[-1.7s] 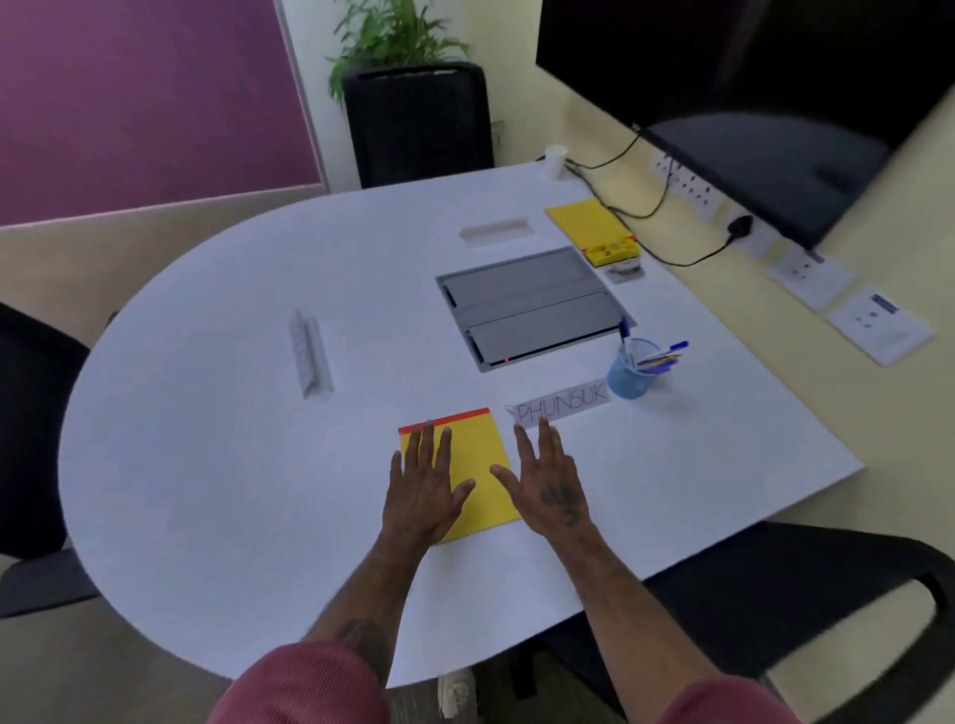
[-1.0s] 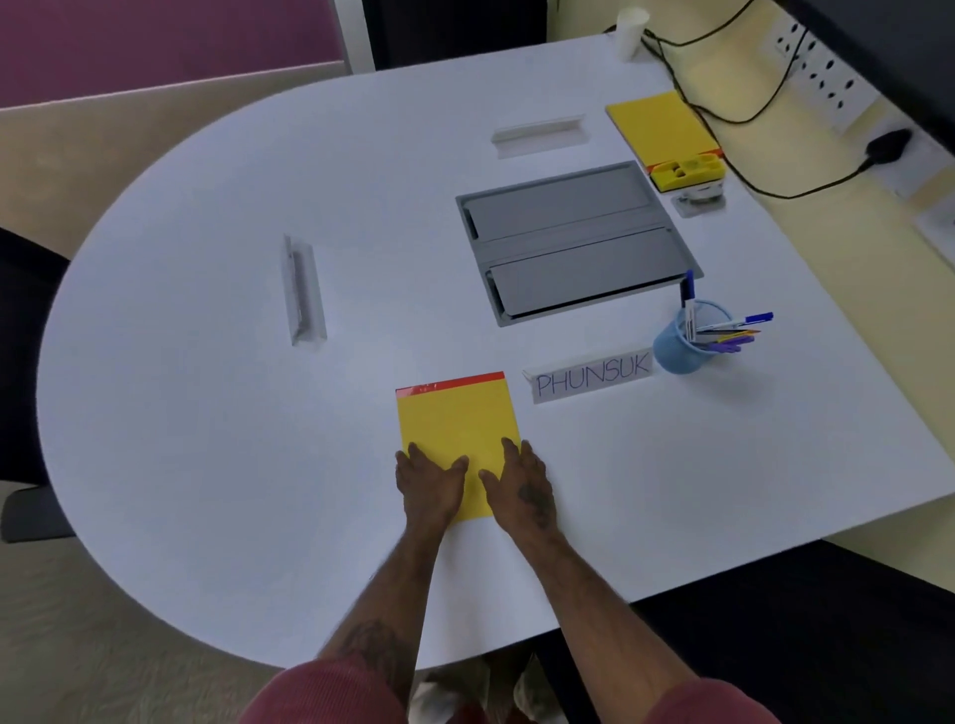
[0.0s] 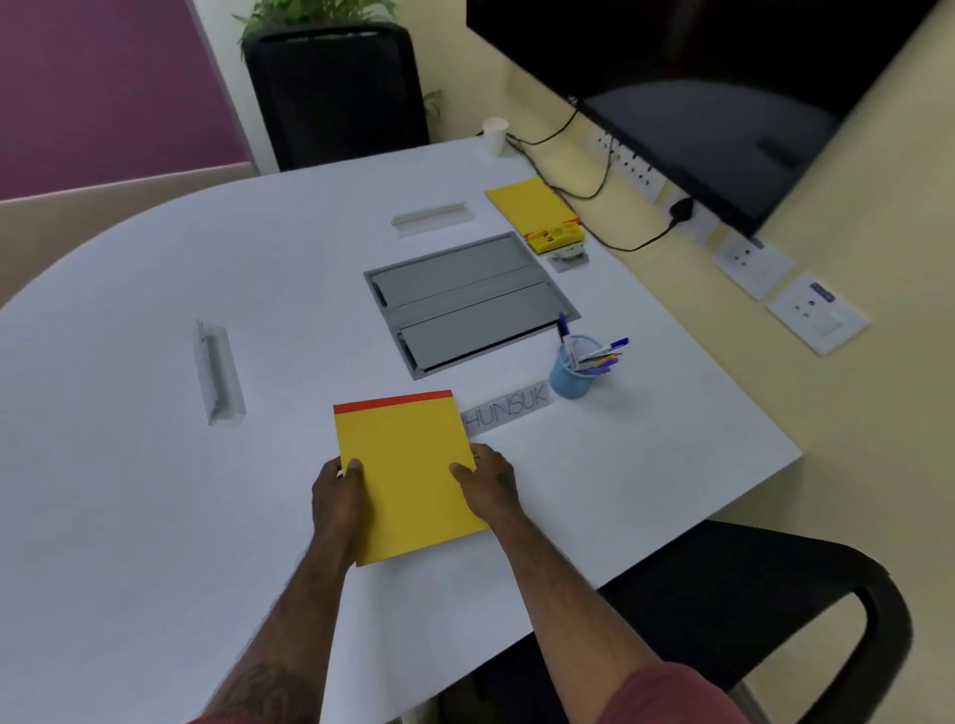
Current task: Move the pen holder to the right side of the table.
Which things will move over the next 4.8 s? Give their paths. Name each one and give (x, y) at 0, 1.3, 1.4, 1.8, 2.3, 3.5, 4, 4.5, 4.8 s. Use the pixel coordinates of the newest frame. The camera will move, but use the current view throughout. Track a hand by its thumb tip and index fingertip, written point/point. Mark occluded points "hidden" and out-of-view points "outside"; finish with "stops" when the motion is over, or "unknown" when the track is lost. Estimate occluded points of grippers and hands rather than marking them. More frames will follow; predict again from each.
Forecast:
yellow notepad with red strip: (410, 475) (738, 379) (742, 370) (690, 332) (640, 309) (629, 299) stops
blue pen holder with pens: (575, 369) (575, 369) (575, 369) (575, 369) (575, 369) (575, 369) (575, 369) (580, 360) (616, 340)
left hand: (348, 461)/(345, 459) (693, 360)/(686, 356) (699, 354)/(693, 352) (661, 399)/(636, 382) (646, 412)/(620, 387) (646, 408)/(622, 382) (599, 396)/(594, 397) (573, 371)/(556, 351) (610, 345)/(592, 327)
right hand: (452, 463)/(470, 448) (786, 375)/(772, 360) (788, 364)/(774, 349) (744, 327)/(739, 317) (682, 296)/(677, 284) (613, 330)/(614, 306) (605, 384)/(588, 342) (586, 382)/(578, 346) (615, 361)/(614, 327)

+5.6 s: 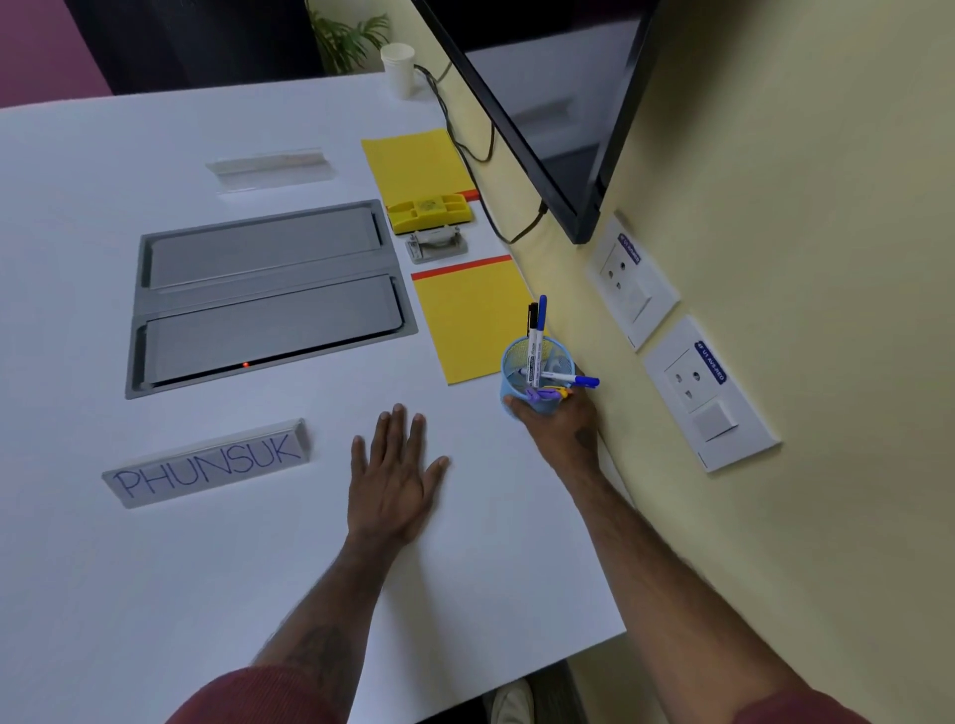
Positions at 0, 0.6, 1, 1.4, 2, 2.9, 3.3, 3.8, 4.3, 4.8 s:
left hand: (439, 457)/(413, 414) (440, 456)/(414, 412) (413, 462)/(387, 408) (274, 504)/(241, 414) outside unknown
right hand: (506, 397)/(529, 375) (515, 402)/(547, 374) (489, 456)/(532, 423) (351, 518)/(409, 424) outside/(112, 583) unknown

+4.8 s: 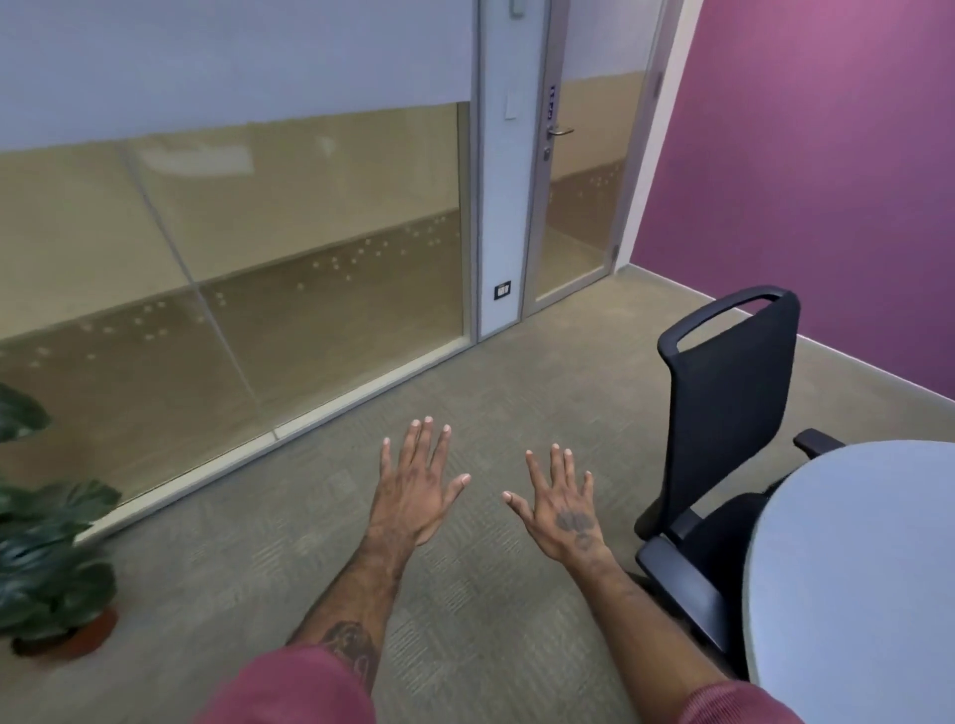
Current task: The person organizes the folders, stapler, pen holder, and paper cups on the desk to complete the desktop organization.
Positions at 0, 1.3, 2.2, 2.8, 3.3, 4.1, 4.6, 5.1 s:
left hand: (465, 471)/(442, 423) (563, 251)/(557, 233) (723, 218)/(726, 205) (878, 214)/(892, 214) outside outside outside outside
right hand: (508, 491)/(534, 451) (586, 266)/(608, 260) (740, 236)/(766, 239) (903, 241)/(941, 252) outside outside outside outside

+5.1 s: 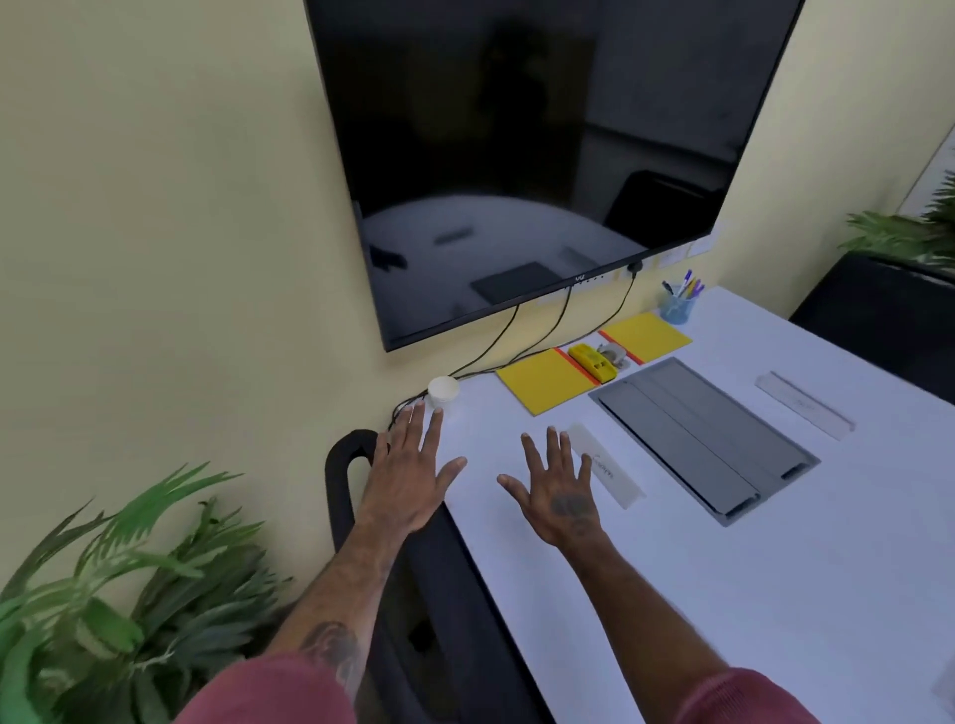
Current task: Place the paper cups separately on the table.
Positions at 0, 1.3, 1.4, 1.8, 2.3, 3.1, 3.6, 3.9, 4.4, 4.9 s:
white paper cup: (443, 393) (472, 395) (490, 397) (563, 403) (597, 447) (688, 480) (680, 520) stops
white paper cup: hidden (471, 402) (488, 405) (559, 411) (594, 453) (614, 498) (606, 512) (606, 511) (632, 520) (708, 565)
white paper cup: hidden (468, 399) (485, 402) (559, 411) (594, 460) (617, 506) (613, 516) (613, 514) (638, 524) (710, 581)
left hand: (459, 455)/(434, 409) (476, 409)/(460, 383) (494, 411)/(479, 384) (585, 422)/(559, 382) (627, 471)/(592, 423) (646, 524)/(611, 471) (640, 533)/(606, 483) (641, 533)/(607, 480) (667, 550)/(632, 493) (751, 627)/(718, 543)
right hand: (506, 474)/(530, 432) (481, 403)/(480, 400) (497, 402)/(497, 403) (584, 407)/(578, 411) (626, 452)/(621, 464) (690, 504)/(704, 502) (683, 540)/(693, 539) (679, 544)/(690, 540) (704, 537)/(705, 516) (745, 611)/(736, 592)

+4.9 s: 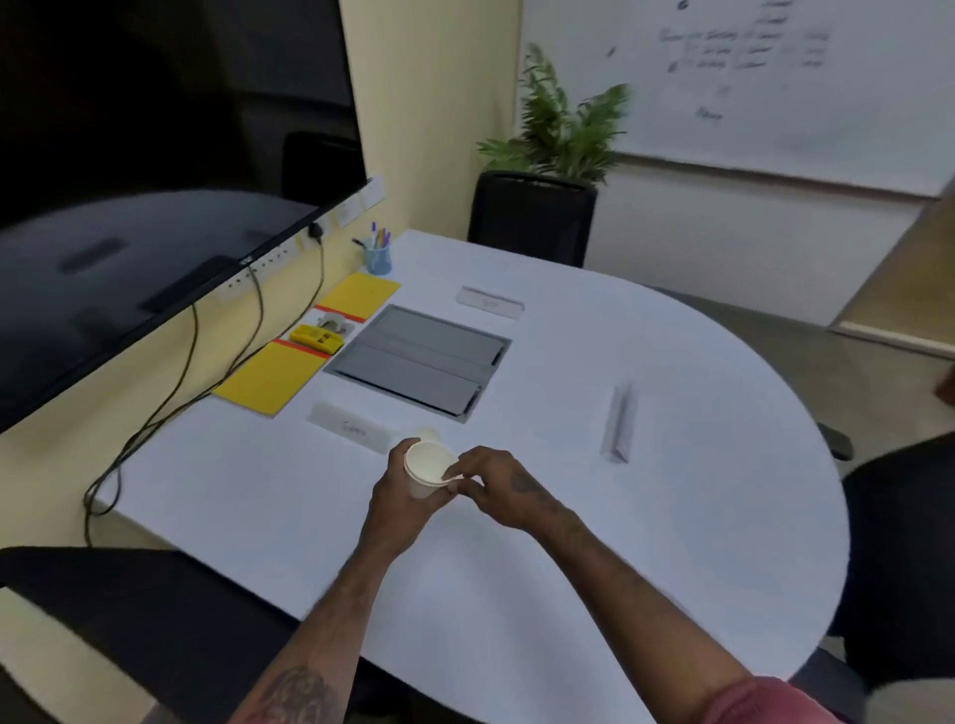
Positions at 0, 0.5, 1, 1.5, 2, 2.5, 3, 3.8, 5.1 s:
white paper cup: (430, 464) (569, 433) (672, 372) (660, 360) (641, 361) stops
white paper cup: (425, 476) (557, 460) (618, 415) (612, 407) (607, 410) (610, 409) (676, 407) outside outside
left hand: (461, 492)/(422, 444) (586, 482)/(552, 432) (646, 432)/(605, 396) (636, 423)/(600, 391) (628, 426)/(596, 393) (633, 423)/(602, 396) (708, 427)/(668, 391) outside outside
right hand: (454, 483)/(448, 472) (596, 446)/(594, 439) (698, 380)/(698, 376) (678, 367)/(675, 365) (662, 363)/(657, 365) (670, 364)/(665, 354) (698, 450)/(680, 409) outside outside

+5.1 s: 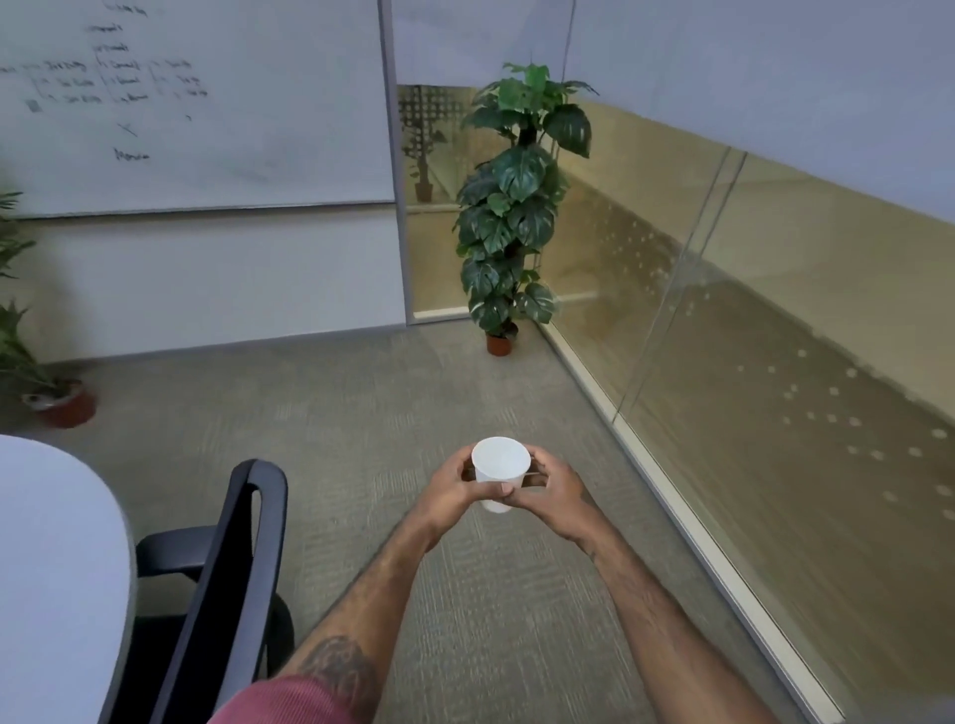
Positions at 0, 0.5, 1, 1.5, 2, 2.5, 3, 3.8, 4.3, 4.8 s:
white paper cup: (500, 470) (441, 340) (323, 285) (194, 248) (94, 219) outside outside outside outside outside
left hand: (513, 493)/(501, 453) (454, 348)/(440, 332) (336, 292)/(316, 281) (208, 250)/(187, 246) (112, 220)/(83, 219) outside outside outside outside outside
right hand: (495, 494)/(506, 452) (443, 352)/(443, 331) (328, 295)/(318, 280) (201, 255)/(190, 245) (107, 225)/(87, 217) outside outside outside outside outside

